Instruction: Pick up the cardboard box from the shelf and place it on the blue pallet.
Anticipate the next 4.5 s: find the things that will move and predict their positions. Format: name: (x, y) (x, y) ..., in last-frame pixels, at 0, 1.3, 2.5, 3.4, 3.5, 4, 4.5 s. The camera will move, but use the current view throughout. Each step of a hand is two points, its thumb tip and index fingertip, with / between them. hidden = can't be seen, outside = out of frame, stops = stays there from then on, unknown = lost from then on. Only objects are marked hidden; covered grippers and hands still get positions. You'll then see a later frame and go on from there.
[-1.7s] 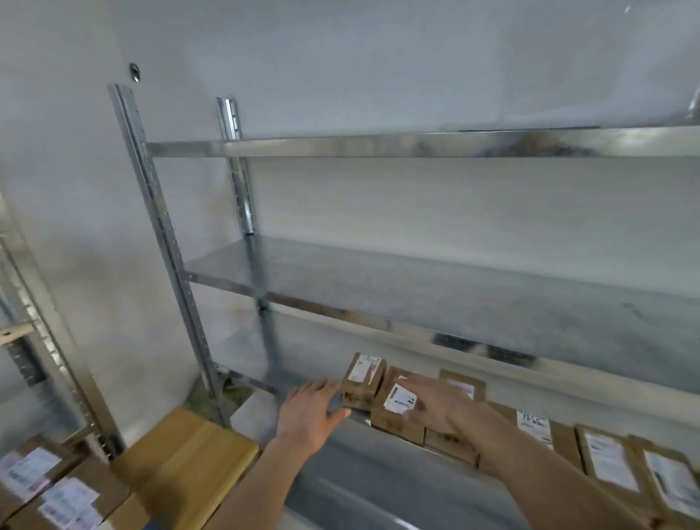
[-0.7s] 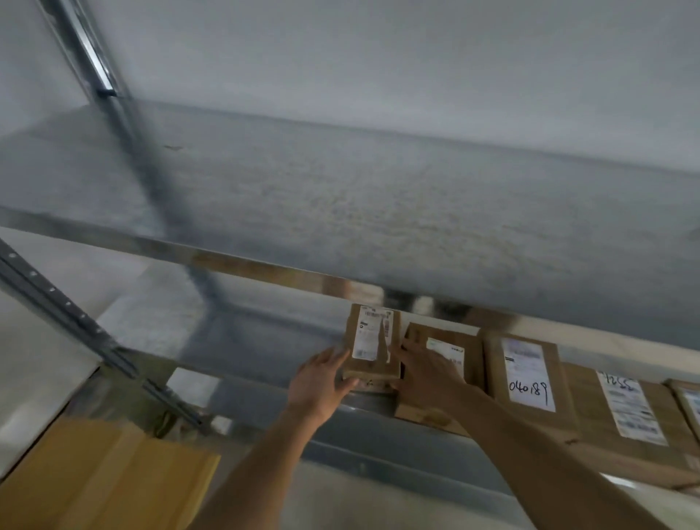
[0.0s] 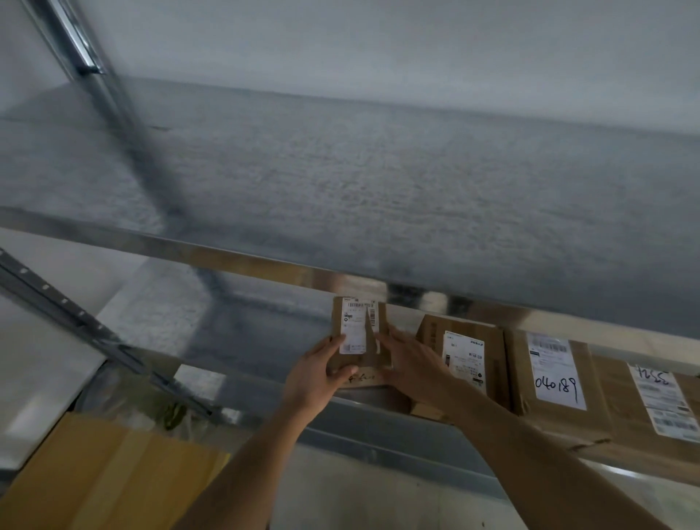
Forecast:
small cardboard box with torn label: (359, 341) outside hidden hidden hidden hidden hidden
left hand: (355, 364)/(345, 332) outside unknown
right hand: (374, 370)/(373, 330) outside unknown

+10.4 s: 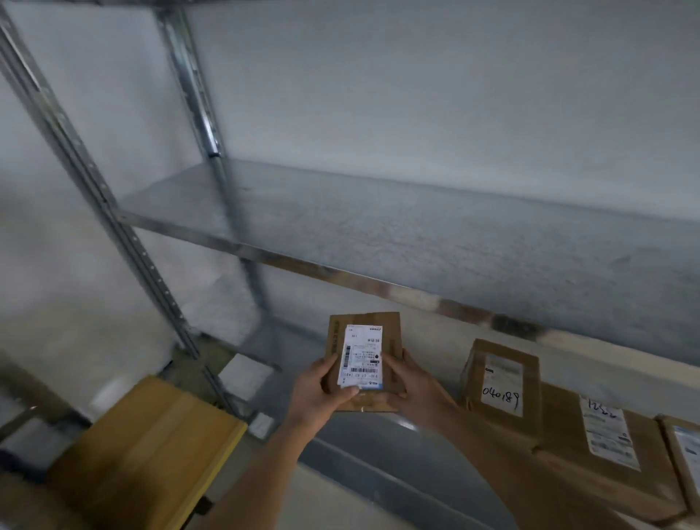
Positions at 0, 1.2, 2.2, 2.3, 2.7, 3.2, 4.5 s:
cardboard box with blue-edged label: (364, 361) outside outside outside outside outside outside
right hand: (383, 398)/(382, 348) outside outside outside outside outside outside

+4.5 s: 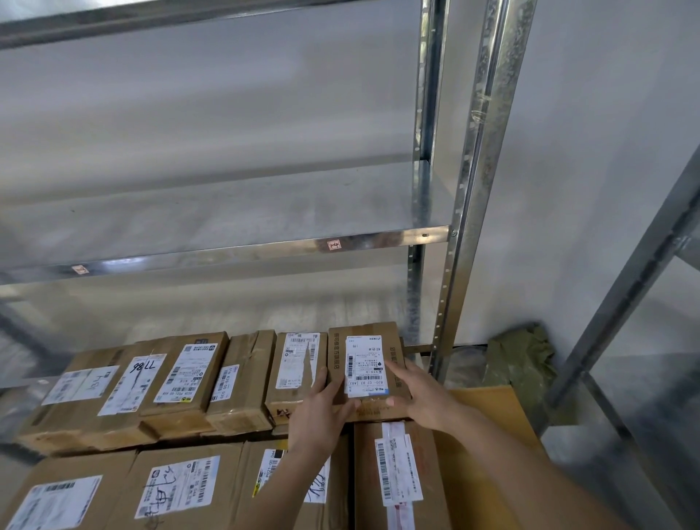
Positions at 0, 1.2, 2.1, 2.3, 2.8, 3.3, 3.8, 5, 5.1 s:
left hand: (357, 396)/(341, 367) outside/(403, 479) unknown
right hand: (388, 402)/(383, 354) outside/(527, 512) unknown

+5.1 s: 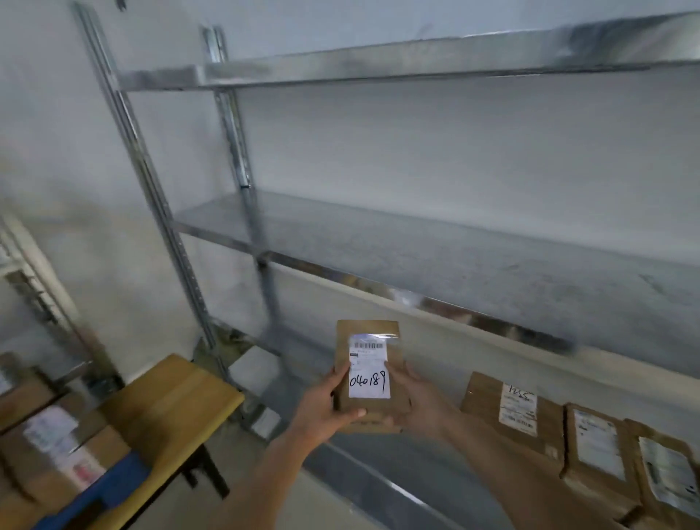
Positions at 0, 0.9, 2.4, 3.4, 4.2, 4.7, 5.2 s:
cardboard box marked 040189: (370, 375) outside hidden outside outside outside hidden
left hand: (363, 416)/(348, 364) outside unknown
right hand: (385, 420)/(388, 360) outside unknown

